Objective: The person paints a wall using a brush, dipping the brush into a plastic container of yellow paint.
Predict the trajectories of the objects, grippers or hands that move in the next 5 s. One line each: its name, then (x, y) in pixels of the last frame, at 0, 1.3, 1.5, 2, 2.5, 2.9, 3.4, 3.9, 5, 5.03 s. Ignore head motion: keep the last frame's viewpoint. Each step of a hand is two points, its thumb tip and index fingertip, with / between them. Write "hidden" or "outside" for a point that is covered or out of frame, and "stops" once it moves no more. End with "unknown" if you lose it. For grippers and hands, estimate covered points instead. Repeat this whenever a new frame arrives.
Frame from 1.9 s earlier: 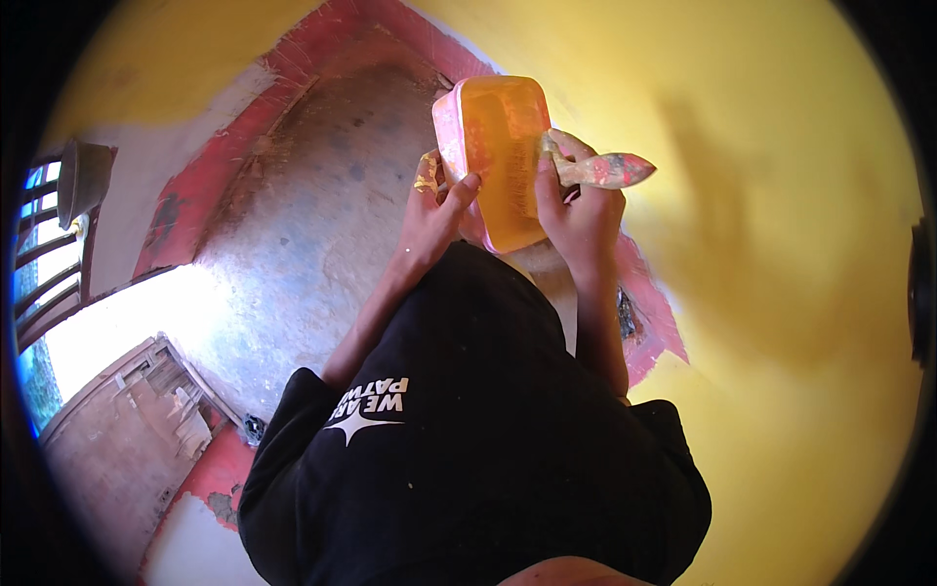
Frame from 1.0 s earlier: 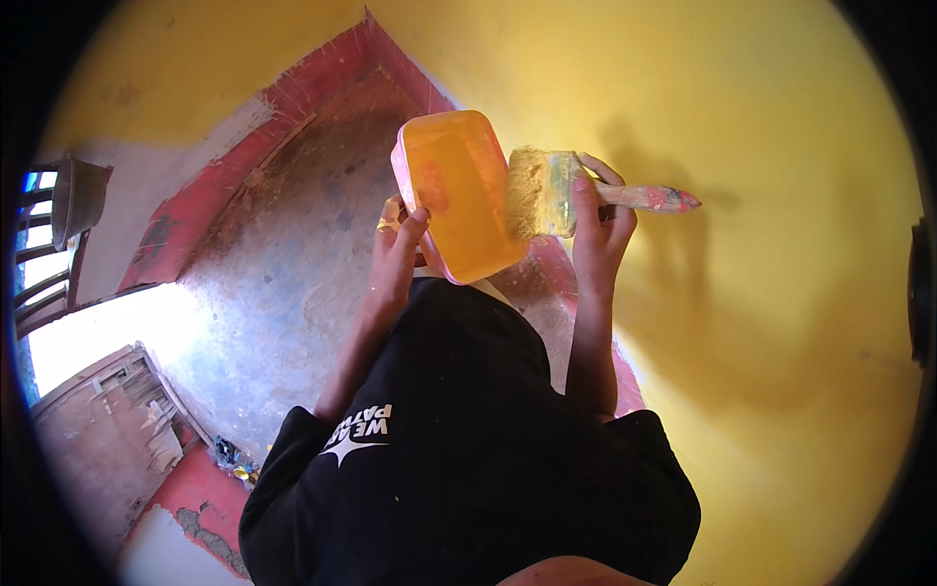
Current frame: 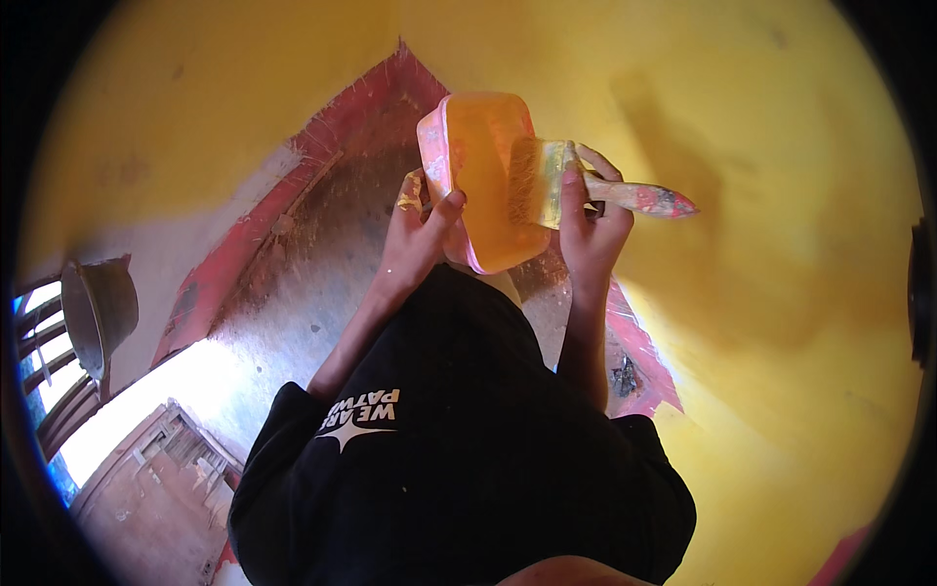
pink plastic paint container: (483, 180) (496, 175) (507, 176) (570, 223) (553, 191) (513, 152) (535, 108) (469, 114) (404, 90) (399, 96)
wooden-handled paintbrush: (593, 189) (625, 174) (670, 170) hidden hidden hidden hidden hidden hidden hidden
left hand: (461, 193)/(452, 172) (460, 190)/(460, 171) (462, 193)/(465, 162) (527, 258)/(524, 214) (508, 210)/(502, 168) (457, 166)/(458, 137) (491, 159)/(474, 119) (409, 144)/(396, 122) (328, 141)/(332, 116) (328, 143)/(332, 118)
right hand: (571, 173)/(580, 154) (608, 162)/(617, 137) (660, 153)/(666, 133) unknown

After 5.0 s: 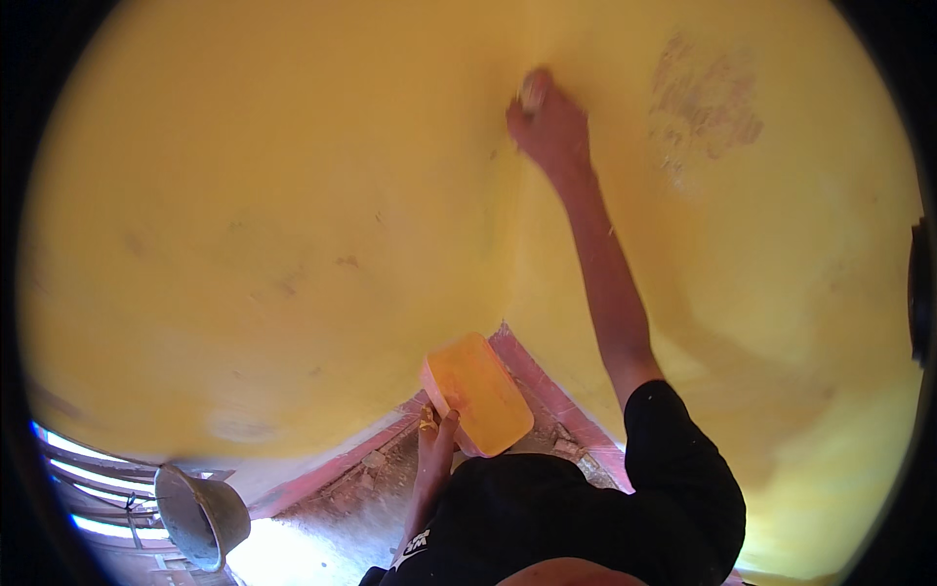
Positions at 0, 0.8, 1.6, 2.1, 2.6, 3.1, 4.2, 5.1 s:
pink plastic paint container: (477, 396) (474, 390) (465, 398) (459, 396) (402, 426) (338, 481) (359, 505) (397, 525)
wooden-handled paintbrush: (531, 95) (515, 257) (536, 244) (567, 305) (467, 390) (366, 468) (376, 437) (463, 433)
left hand: (451, 413)/(448, 397) (448, 408)/(444, 393) (442, 416)/(437, 406) (437, 412)/(432, 405) (383, 446)/(379, 431) (325, 496)/(322, 478) (342, 522)/(346, 509) (381, 540)/(384, 531)
right hand: (515, 103)/(531, 88) (509, 255)/(518, 236) (524, 239)/(535, 226) (560, 298)/(573, 283) (447, 381)/(453, 357) (348, 469)/(347, 456) (358, 430)/(362, 420) (456, 423)/(453, 420)

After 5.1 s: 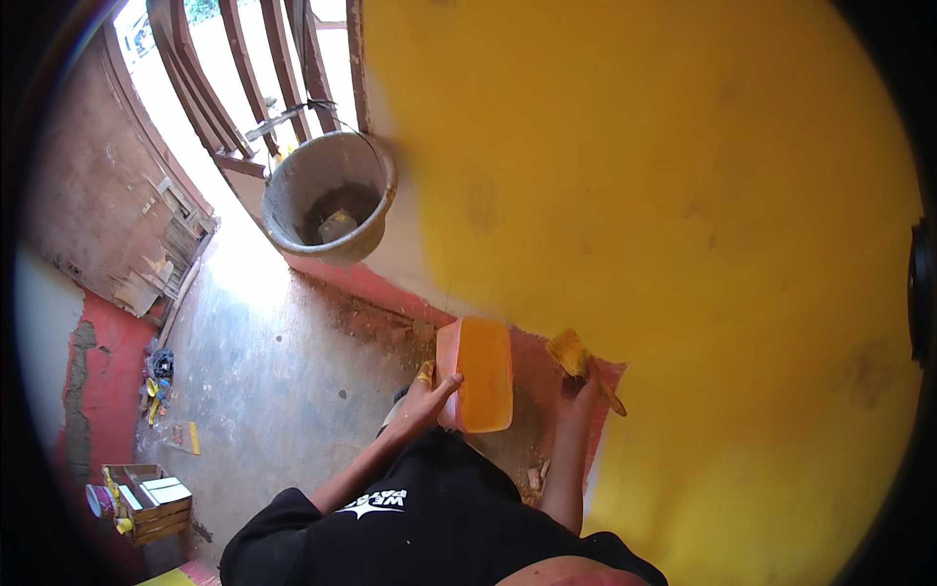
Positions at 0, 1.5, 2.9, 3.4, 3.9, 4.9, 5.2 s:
pink plastic paint container: (474, 375) (401, 332) (396, 330) (415, 321) (409, 319) (386, 350) (378, 347)
wooden-handled paintbrush: (586, 371) (522, 72) (507, 230) (591, 101) (508, 248) (474, 266) (478, 260)
left hand: (457, 374)/(444, 364) (378, 322)/(390, 312) (373, 323)/(384, 319) (376, 310)/(389, 311) (369, 312)/(386, 316) (347, 348)/(366, 344) (338, 340)/(354, 340)
right hand: (594, 361)/(589, 355) (506, 66)/(518, 38) (513, 226)/(507, 201) (584, 94)/(566, 68) (512, 250)/(507, 222) (479, 263)/(473, 238) (481, 260)/(467, 233)

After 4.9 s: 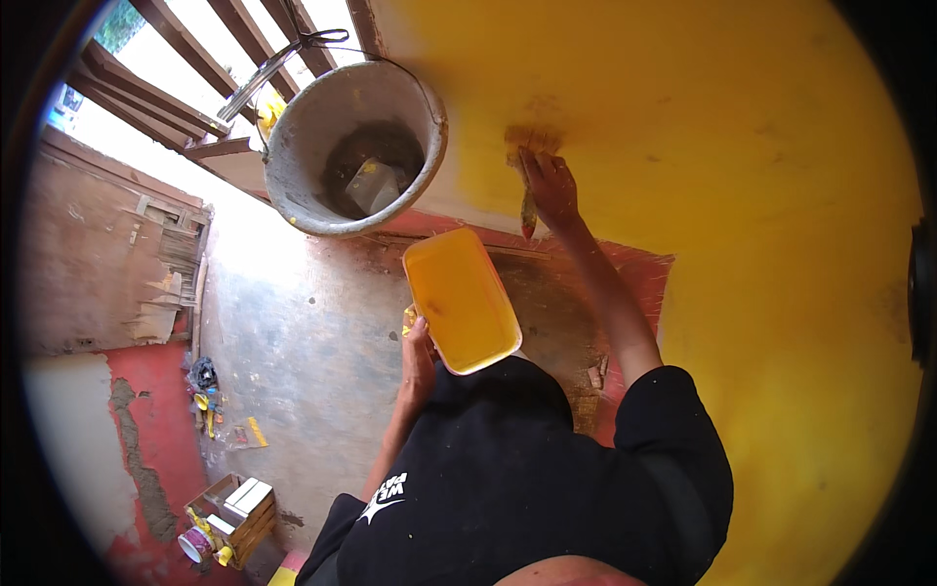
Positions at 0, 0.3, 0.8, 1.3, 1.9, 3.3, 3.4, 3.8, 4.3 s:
pink plastic paint container: (461, 300) (452, 300) (439, 306) (434, 300) (468, 278) (594, 295) (593, 294) (574, 284) (523, 268)
wooden-handled paintbrush: (530, 179) (539, 174) (570, 138) (529, 198) (552, 286) (696, 260) (695, 263) (670, 260) (736, 50)
left hand: (419, 314)/(433, 298) (406, 308)/(419, 297) (397, 309)/(410, 295) (392, 299)/(404, 286) (438, 277)/(444, 268) (571, 300)/(561, 291) (571, 300)/(560, 290) (540, 291)/(545, 296) (487, 277)/(495, 269)
right hand: (534, 173)/(524, 147) (540, 172)/(521, 145) (571, 125)/(564, 103) (527, 198)/(525, 178) (524, 269)/(542, 253) (688, 247)/(692, 236) (691, 250)/(694, 239) (673, 246)/(675, 238) (737, 33)/outside

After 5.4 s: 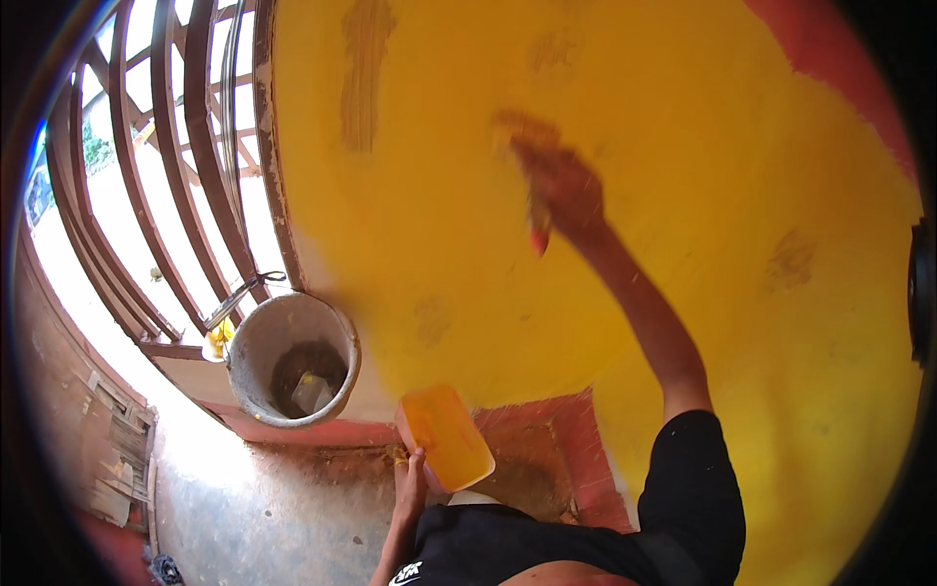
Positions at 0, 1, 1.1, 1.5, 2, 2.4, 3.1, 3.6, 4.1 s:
pink plastic paint container: (445, 438) (443, 437) (445, 438) (450, 438) (453, 430) (442, 422) (463, 422) (451, 426) (441, 430)
wooden-handled paintbrush: (533, 179) (573, 56) (555, 134) (551, 174) outside (506, 109) outside (513, 9) outside
left hand: (416, 450)/(418, 440) (412, 448)/(414, 436) (415, 448)/(416, 438) (420, 445)/(422, 434) (422, 440)/(427, 432) (412, 436)/(419, 427) (433, 432)/(436, 421) (417, 435)/(418, 425) (412, 442)/(416, 432)
right hand: (538, 178)/(517, 143) (576, 61)/(562, 32) (559, 144)/(538, 106) (536, 189)/(524, 173) outside (517, 120)/(480, 94) outside (494, 26)/(494, 8) outside

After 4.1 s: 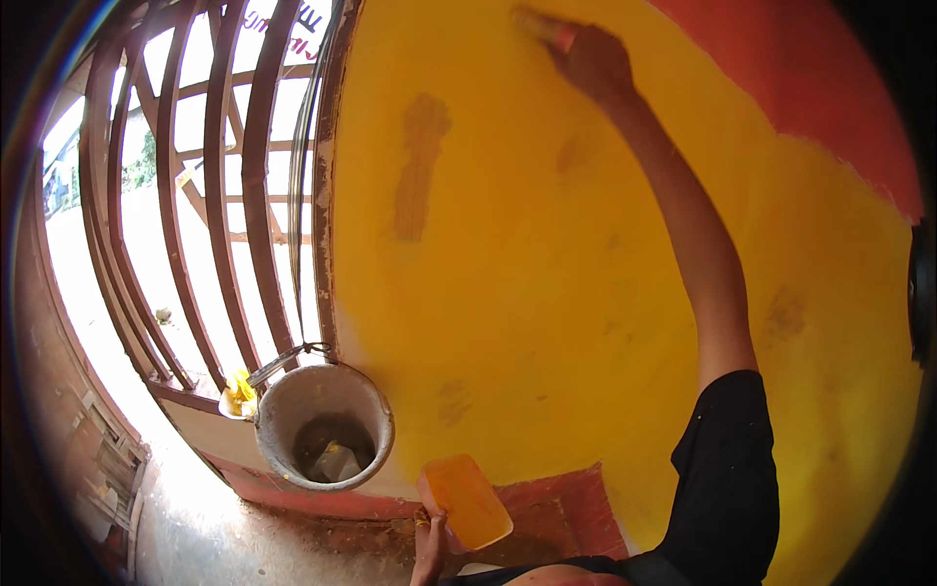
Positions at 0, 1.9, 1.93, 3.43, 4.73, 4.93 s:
pink plastic paint container: (466, 502) (456, 517) (458, 518) (472, 507) (464, 523) (467, 523)
wooden-handled paintbrush: (543, 28) (535, 478) (536, 482) (520, 499) (534, 478) (540, 477)
left hand: (438, 514)/(440, 504) (427, 523)/(438, 520) (428, 524)/(438, 521) (464, 508)/(442, 502) (443, 529)/(436, 519) (445, 527)/(439, 518)
right hand: (549, 47)/(547, 29) (515, 477)/(517, 458) (515, 481)/(516, 463) (500, 498)/(504, 487) (525, 473)/(530, 467) (532, 471)/(535, 466)

